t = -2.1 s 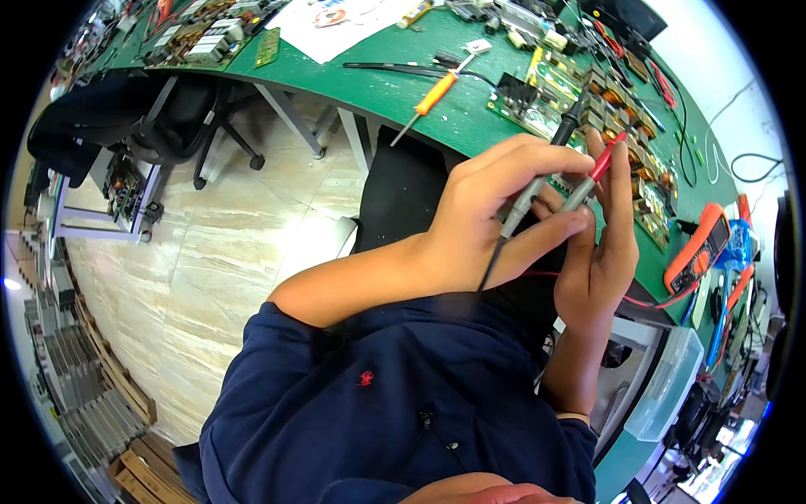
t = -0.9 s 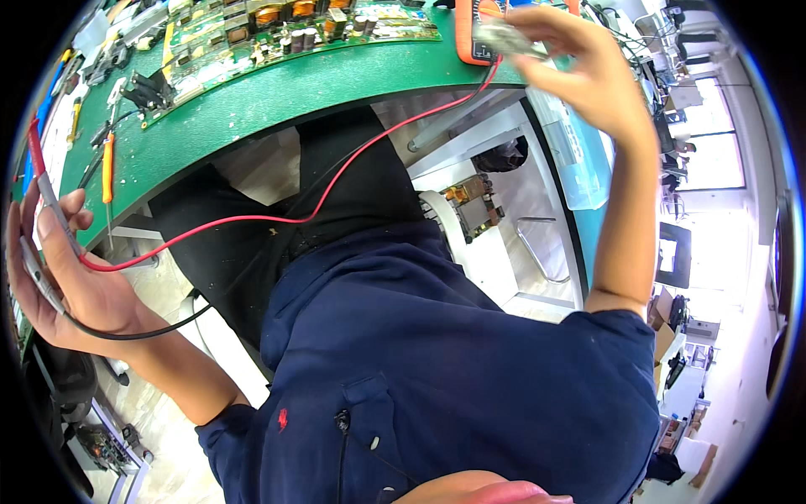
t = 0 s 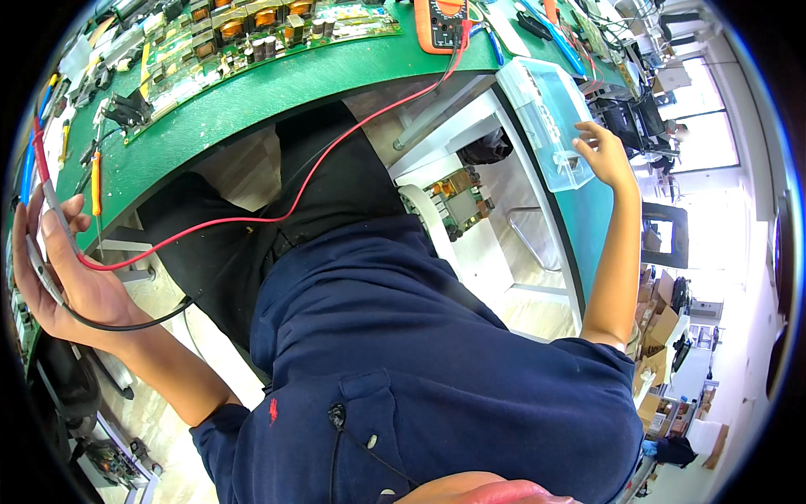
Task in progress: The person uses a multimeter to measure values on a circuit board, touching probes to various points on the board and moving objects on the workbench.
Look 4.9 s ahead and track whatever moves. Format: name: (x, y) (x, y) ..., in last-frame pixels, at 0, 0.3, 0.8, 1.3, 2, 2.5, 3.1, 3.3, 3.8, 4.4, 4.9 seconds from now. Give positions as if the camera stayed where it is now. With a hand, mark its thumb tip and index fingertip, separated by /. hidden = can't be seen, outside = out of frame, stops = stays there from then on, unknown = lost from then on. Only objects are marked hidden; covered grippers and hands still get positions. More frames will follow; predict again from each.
black multimeter probe with grey grip: (38, 262) (39, 261) (37, 260) (39, 259) (39, 258) (39, 257) (39, 254) (39, 258) (37, 261) (38, 262) (91, 218)
red multimeter probe with grey grip: (49, 192) (51, 190) (50, 191) (51, 189) (52, 186) (52, 186) (52, 184) (52, 186) (49, 188) (49, 190) (96, 159)
clear plastic storage box with latches: (548, 122) (547, 123) (549, 122) (547, 122) (546, 122) (546, 122) (548, 122) (547, 123) (543, 122) (541, 124) (435, 128)
left hand: (50, 216)/(33, 199) (51, 213)/(33, 198) (48, 214)/(43, 194) (48, 212)/(43, 193) (48, 212)/(45, 190) (51, 209)/(47, 188) (50, 208)/(46, 188) (49, 210)/(43, 193) (48, 209)/(41, 194) (47, 209)/(38, 193) (99, 177)/(76, 149)
right hand: (573, 146)/(575, 133) (564, 160)/(570, 147) (567, 163)/(564, 151) (564, 160)/(562, 143) (567, 154)/(566, 149) (562, 160)/(558, 159) (571, 125)/(568, 131) (548, 125)/(550, 124) (553, 130)/(555, 120) (557, 126)/(553, 112) (514, 90)/(513, 70)

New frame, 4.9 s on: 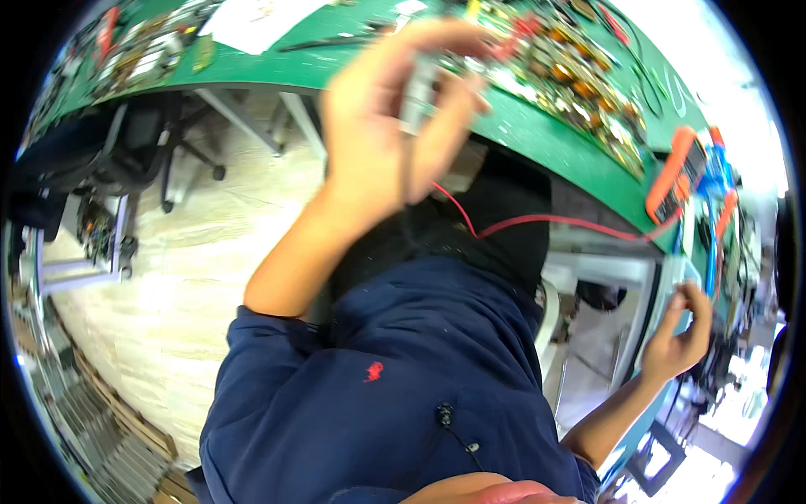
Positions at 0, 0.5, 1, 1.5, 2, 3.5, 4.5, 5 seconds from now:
black multimeter probe with grey grip: (419, 88) (337, 18) (292, 16) (318, 15) (387, 56) (481, 168) (476, 168) (482, 173)
red multimeter probe with grey grip: (485, 66) (356, 1) outside outside (454, 57) (632, 189) (595, 167) (594, 165)
grey heatsink with four black transistors: hidden outside outside outside (539, 130) (547, 132) stops
left hand: (469, 78)/(475, 33) (357, 21)/outside (317, 15)/outside (344, 19)/outside (442, 49)/(434, 7) (493, 171)/(502, 152) (485, 169)/(498, 156) (489, 174)/(504, 160)
right hand: (683, 290)/(692, 278) outside outside outside (568, 155)/(571, 127) (636, 183)/(623, 154) (584, 155)/(573, 148) (582, 153)/(569, 147)

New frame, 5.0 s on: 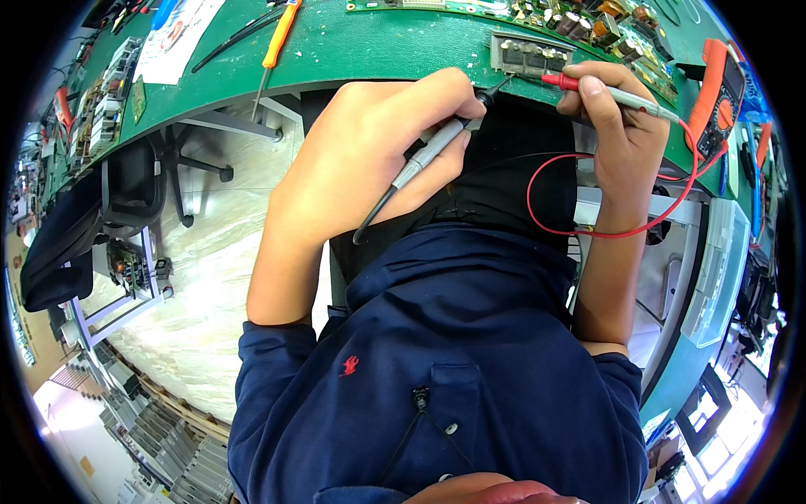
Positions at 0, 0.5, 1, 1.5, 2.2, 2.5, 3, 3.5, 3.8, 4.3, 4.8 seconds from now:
left hand: (455, 136)/(471, 112) (455, 136)/(467, 113) (448, 137)/(461, 109) (444, 134)/(453, 110) stops

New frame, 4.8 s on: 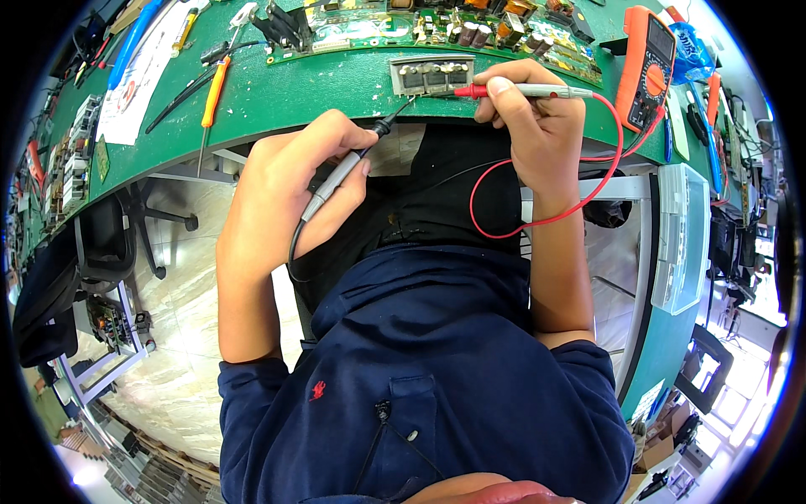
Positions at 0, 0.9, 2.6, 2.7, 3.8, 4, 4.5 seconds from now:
black multimeter probe with grey grip: (347, 167) (350, 168) (385, 174) stops
red multimeter probe with grey grip: (523, 91) (530, 90) (539, 86) (539, 85) (536, 86) stops
right hand: (497, 79)/(482, 84) (509, 76)/(491, 78) (522, 73)/(498, 75) (522, 73)/(498, 76) unknown

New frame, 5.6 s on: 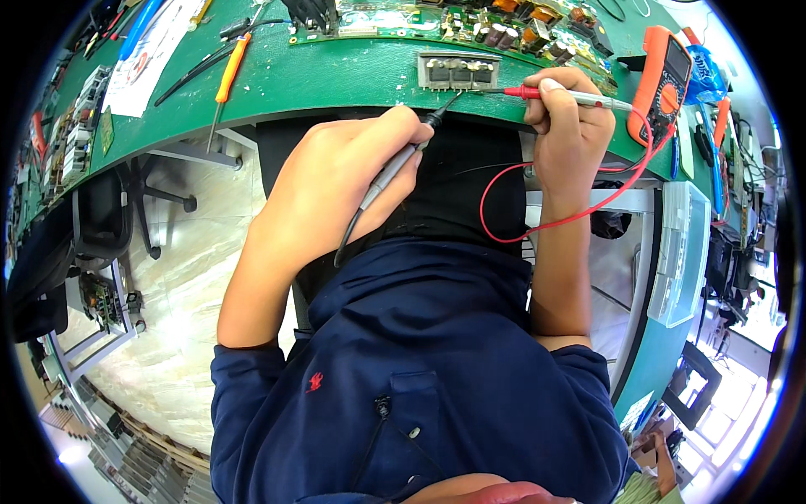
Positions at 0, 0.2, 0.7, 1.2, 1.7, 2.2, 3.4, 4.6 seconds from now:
black multimeter probe with grey grip: (402, 159) (401, 158) (400, 157) (396, 159) (393, 161) (392, 161) (419, 148) (419, 148)
red multimeter probe with grey grip: (568, 97) (567, 96) (563, 94) (562, 95) (561, 95) (560, 95) (584, 85) (571, 87)
left hand: (409, 159)/(419, 137) (409, 157)/(417, 136) (411, 157)/(421, 134) (404, 161)/(415, 136) (405, 163)/(414, 135) (405, 163)/(411, 135) (425, 143)/(444, 122) (426, 143)/(442, 122)
right hand: (547, 80)/(529, 84) (546, 80)/(527, 85) (542, 79)/(524, 83) (538, 79)/(521, 82) (539, 81)/(524, 86) (538, 81)/(524, 86) (569, 69)/(548, 66) (549, 73)/(530, 76)

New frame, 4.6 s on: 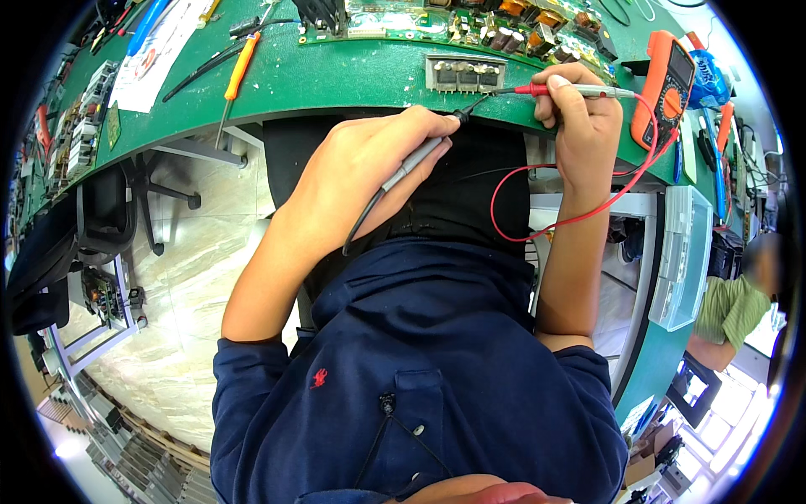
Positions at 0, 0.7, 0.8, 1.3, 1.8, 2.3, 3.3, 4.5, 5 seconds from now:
right hand: (555, 77)/(535, 79) (551, 79)/(534, 81) (549, 76)/(533, 82) (569, 80)/(552, 82) (565, 81)/(548, 84) stops

